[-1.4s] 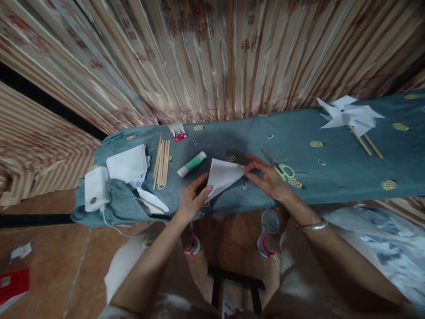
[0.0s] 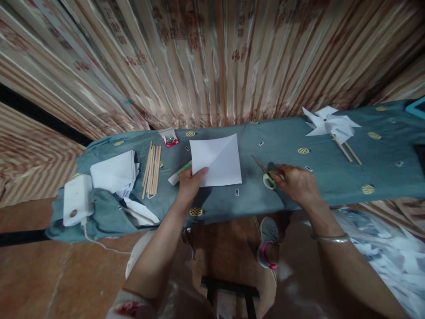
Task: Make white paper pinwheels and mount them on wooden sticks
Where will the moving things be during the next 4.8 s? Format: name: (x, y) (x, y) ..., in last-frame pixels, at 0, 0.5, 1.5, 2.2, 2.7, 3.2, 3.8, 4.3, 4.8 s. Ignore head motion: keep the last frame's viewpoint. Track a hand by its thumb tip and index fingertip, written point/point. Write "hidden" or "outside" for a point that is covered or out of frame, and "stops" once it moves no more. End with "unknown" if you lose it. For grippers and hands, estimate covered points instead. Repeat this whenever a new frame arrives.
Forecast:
creased white paper square: (216, 161) (217, 158) (208, 150) stops
scissors with light green handles: (266, 172) (261, 174) (242, 187) (242, 189) stops
left hand: (209, 169)/(207, 167) (208, 163)/(205, 162) (201, 160)/(198, 160) (202, 161)/(200, 161) (201, 161)/(199, 161) (200, 160)/(197, 160) (197, 159)/(194, 160) (197, 160)/(195, 159) (200, 161)/(198, 161)
right hand: (272, 174)/(272, 171) (267, 179)/(264, 172) (245, 198)/(233, 191) (242, 202)/(233, 193) (241, 203)/(232, 193) (240, 205)/(233, 195) stops

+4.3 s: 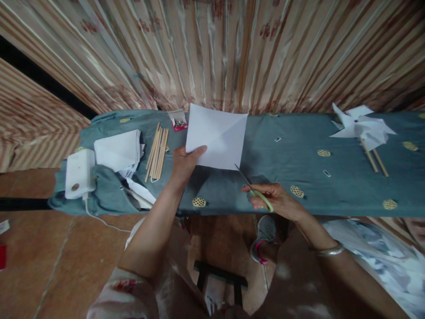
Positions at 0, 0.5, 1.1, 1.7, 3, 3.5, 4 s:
creased white paper square: (216, 137) (219, 140) (221, 142) (225, 146) (231, 150) (233, 152) (234, 153)
left hand: (207, 147)/(204, 146) (209, 149)/(207, 150) (212, 151)/(210, 152) (215, 154)/(212, 155) (222, 158)/(218, 159) (223, 161)/(220, 160) (224, 162)/(220, 160)

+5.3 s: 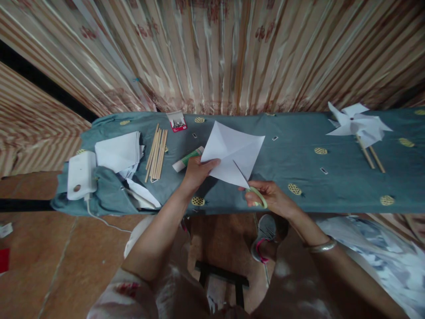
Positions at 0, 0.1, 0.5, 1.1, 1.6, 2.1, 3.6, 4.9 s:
creased white paper square: (232, 154) (230, 153) (220, 146) (241, 179) (252, 151) (231, 156) (211, 135) (211, 136)
scissors with light green handles: (249, 186) (250, 187) (274, 187) (269, 167) (287, 150) (264, 152) (231, 187) (231, 187)
left hand: (221, 162)/(218, 162) (220, 161)/(217, 161) (211, 155)/(207, 158) (227, 179)/(224, 178) (230, 165)/(225, 150) (239, 174)/(236, 163) (219, 153)/(215, 154) (219, 153)/(216, 154)
right hand: (243, 196)/(240, 195) (244, 197)/(240, 195) (271, 198)/(264, 195) (260, 174)/(263, 162) (266, 157)/(275, 156) (244, 161)/(253, 157) (222, 196)/(224, 200) (220, 196)/(223, 198)

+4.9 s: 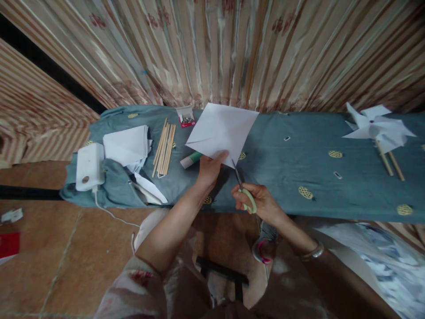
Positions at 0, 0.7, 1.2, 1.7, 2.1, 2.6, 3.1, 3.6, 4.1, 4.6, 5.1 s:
creased white paper square: (222, 133) (226, 136) (228, 137) (230, 139) (232, 141) (232, 143) (233, 144) (234, 146) (236, 146) (234, 147) (224, 138)
scissors with light green handles: (241, 186) (242, 185) (243, 184) (244, 183) (245, 182) (245, 181) (246, 181) (246, 181) (247, 180) (246, 180) (262, 188)
left hand: (229, 151)/(226, 152) (231, 156)/(228, 157) (233, 158)/(229, 157) (236, 161)/(231, 158) (237, 162)/(233, 158) (237, 163)/(233, 159) (239, 165)/(235, 165) (240, 166)/(236, 167) (240, 168)/(236, 166) (240, 168)/(235, 166) (229, 160)/(224, 157)
right hand: (230, 195)/(231, 197) (232, 195)/(232, 195) (232, 193)/(233, 194) (232, 191)/(235, 194) (234, 190)/(236, 193) (233, 189)/(238, 193) (234, 189)/(239, 192) (235, 189)/(241, 188) (235, 187)/(244, 193) (234, 187)/(242, 193) (256, 194)/(255, 196)

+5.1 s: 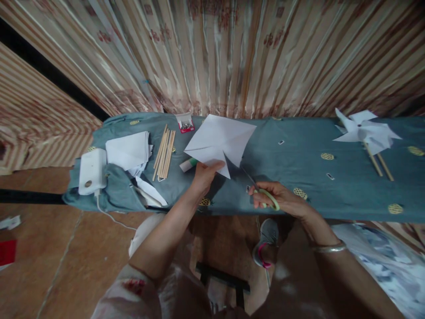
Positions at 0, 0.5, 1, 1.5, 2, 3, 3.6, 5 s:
creased white paper square: (221, 143) (250, 167) (261, 159) (245, 161) (223, 144) (222, 143) (225, 145) (233, 150)
scissors with light green handles: (258, 189) (297, 160) (296, 157) (282, 159) (257, 189) (250, 190) stops
left hand: (226, 163)/(221, 160) (237, 187)/(235, 182) (232, 165)/(236, 169) (234, 161)/(235, 162) (211, 148)/(216, 148) (209, 147)/(215, 148) (215, 147)/(217, 148) (221, 154)/(224, 152)
right hand: (252, 195)/(252, 197) (291, 160)/(280, 161) (275, 162)/(279, 159) (261, 163)/(263, 160) (253, 185)/(245, 193) (243, 198)/(243, 202) (244, 196)/(244, 200) (244, 193)/(245, 198)

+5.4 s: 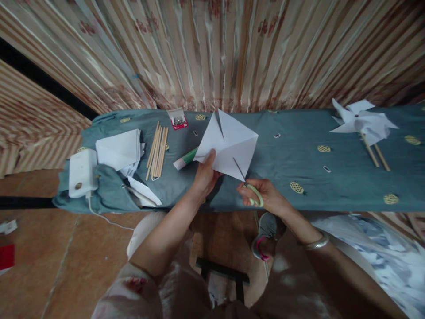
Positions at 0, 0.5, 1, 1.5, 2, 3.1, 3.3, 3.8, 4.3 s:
creased white paper square: (226, 146) (229, 147) (231, 148) (231, 149) (231, 149) (224, 145) (222, 143) (240, 165) (247, 160)
scissors with light green handles: (246, 183) (247, 182) (247, 180) (246, 180) (246, 180) (251, 185) (261, 185) (289, 156) (282, 156)
left hand: (215, 150)/(218, 147) (218, 151)/(219, 148) (220, 151)/(222, 150) (220, 152)/(220, 149) (220, 152)/(222, 150) (211, 149)/(215, 145) (209, 146)/(210, 143) (227, 160)/(228, 157) (219, 148)/(236, 152)
right hand: (237, 190)/(240, 194) (237, 188)/(240, 193) (238, 187)/(245, 197) (237, 186)/(246, 198) (236, 186)/(246, 199) (247, 194)/(249, 202) (258, 197)/(258, 201) (269, 164)/(273, 161) (263, 164)/(268, 160)

